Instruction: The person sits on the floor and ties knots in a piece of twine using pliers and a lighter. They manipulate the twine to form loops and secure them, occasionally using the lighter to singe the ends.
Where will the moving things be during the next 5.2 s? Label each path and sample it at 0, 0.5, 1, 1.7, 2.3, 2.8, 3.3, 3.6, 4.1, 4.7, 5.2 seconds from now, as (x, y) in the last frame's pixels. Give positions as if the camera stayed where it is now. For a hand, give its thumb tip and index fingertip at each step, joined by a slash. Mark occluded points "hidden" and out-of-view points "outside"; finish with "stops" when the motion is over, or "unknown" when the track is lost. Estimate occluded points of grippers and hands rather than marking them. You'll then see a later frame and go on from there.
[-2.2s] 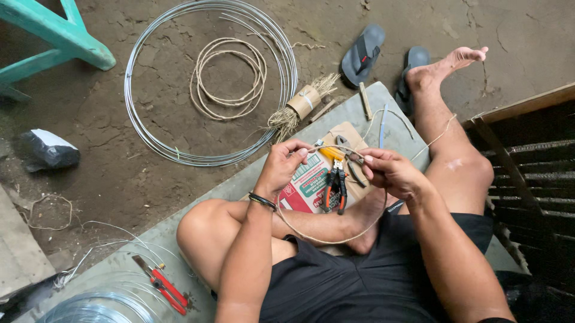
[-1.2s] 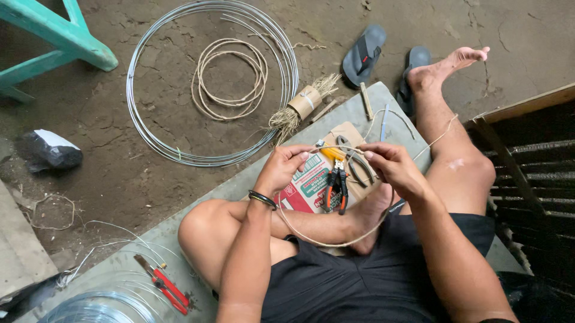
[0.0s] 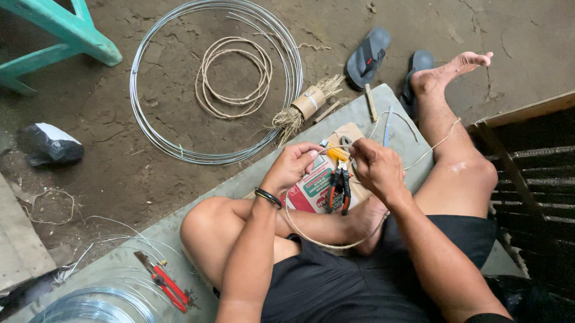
twine-wrapped hoop: (338, 197) (339, 184) (346, 154) (341, 170) (334, 162) (339, 147) (335, 169) (333, 170) (325, 158) (336, 131) (349, 144)
left hand: (316, 154)/(326, 152) (310, 146)/(319, 146) (291, 136)/(298, 138) (300, 141)/(308, 142) (289, 138)/(296, 137) (269, 128)/(293, 129) (289, 136)/(299, 135) (290, 140)/(299, 133) (271, 130)/(280, 128) (286, 139)/(286, 130) (304, 159)/(303, 138)
right hand: (353, 149)/(356, 150) (365, 138)/(367, 139) (406, 138)/(395, 139) (396, 140)/(384, 145) (411, 138)/(380, 143) (417, 142)/(377, 140) (387, 151)/(370, 153) (387, 151)/(371, 150) (387, 153)/(369, 150) (364, 170)/(366, 161) (396, 149)/(395, 137)

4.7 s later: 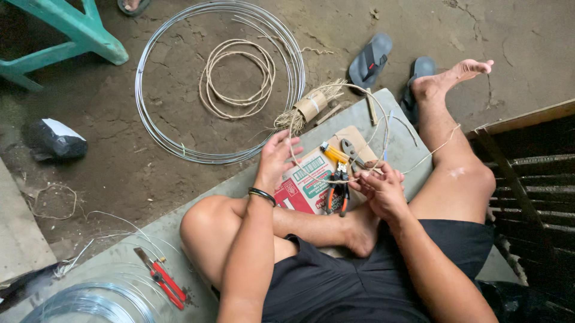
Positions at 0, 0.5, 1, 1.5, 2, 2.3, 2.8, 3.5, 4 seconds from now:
twine-wrapped hoop: (339, 134) (351, 147) (346, 146) (345, 155) (346, 160) (340, 161) (292, 180) (293, 192) (294, 188)
orange and black cutting pliers: (339, 188) (339, 188) (339, 188) (339, 188) (339, 188) (339, 188) (346, 203) (355, 182) (355, 182)
left hand: (289, 140)/(289, 131) (307, 161)/(306, 140) (297, 144)/(299, 139) (298, 159)/(304, 152) (295, 162)/(300, 149) (291, 165)/(292, 153) (253, 184)/(239, 169) (259, 177)/(257, 160) (256, 174)/(266, 158)
right hand: (365, 174)/(368, 164) (398, 153)/(398, 141) (405, 142)/(385, 141) (396, 147)/(385, 139) (401, 145)/(383, 144) (392, 151)/(379, 144) (338, 173)/(336, 157) (334, 169)/(330, 158) (336, 174)/(323, 156)

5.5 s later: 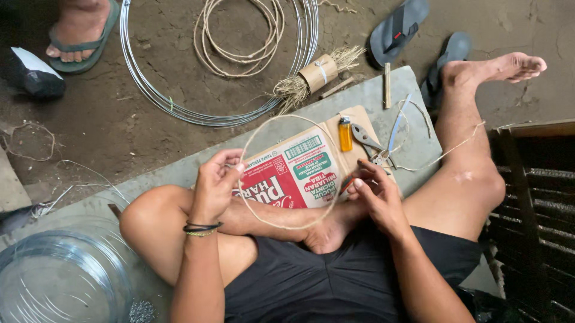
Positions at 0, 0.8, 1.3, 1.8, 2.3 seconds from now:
twine-wrapped hoop: (290, 172) (296, 168) (302, 165) (304, 157) (306, 146)
left hand: (244, 167)/(245, 156) (250, 148)/(254, 140) (247, 147)/(256, 134) (245, 147)/(243, 117) (252, 139)/(254, 116)
right hand: (357, 181)/(358, 159) (350, 173)/(345, 167) (360, 166)/(356, 161) (369, 160)/(359, 151) (362, 161)/(353, 144)

